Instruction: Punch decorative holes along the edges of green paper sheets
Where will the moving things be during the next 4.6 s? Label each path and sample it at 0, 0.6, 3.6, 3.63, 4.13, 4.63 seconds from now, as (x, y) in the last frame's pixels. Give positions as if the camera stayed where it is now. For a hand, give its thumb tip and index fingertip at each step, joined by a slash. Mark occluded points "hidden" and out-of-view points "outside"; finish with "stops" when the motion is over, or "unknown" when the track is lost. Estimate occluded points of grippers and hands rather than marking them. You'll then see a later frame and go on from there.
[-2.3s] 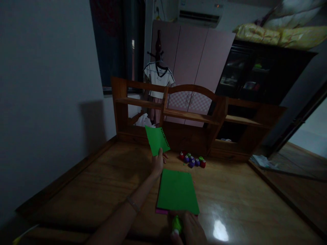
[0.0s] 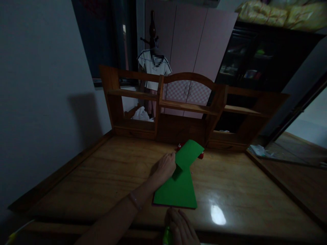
green paper sheet with punched edge: (188, 154) (189, 158) (173, 142) (173, 142) (173, 142) (175, 139)
small green craft punch: (167, 235) (166, 237) (191, 156) stops
left hand: (173, 161)/(175, 159) (173, 161)/(175, 159) (182, 156)/(181, 165) (182, 156)/(181, 165) (183, 156)/(182, 163) (182, 155)/(180, 162)
right hand: (176, 233)/(168, 223) outside/(167, 222) (195, 154)/(191, 156) (195, 154)/(191, 156) (194, 154)/(191, 158) (191, 156)/(190, 160)

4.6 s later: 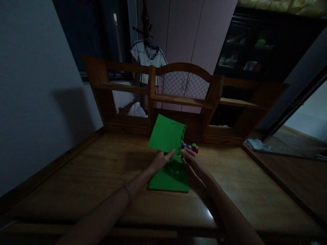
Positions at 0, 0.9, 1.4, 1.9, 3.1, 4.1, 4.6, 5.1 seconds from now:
green paper sheet with punched edge: (167, 134) (165, 135) (166, 136) (167, 137) (166, 140) (168, 141) stops

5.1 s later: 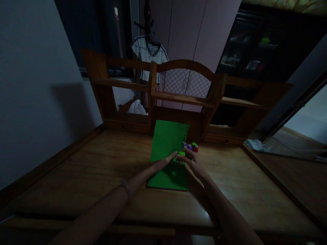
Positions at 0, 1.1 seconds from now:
green paper sheet with punched edge: (169, 140) (161, 136)
left hand: (177, 151)/(180, 157) (172, 148)/(169, 160)

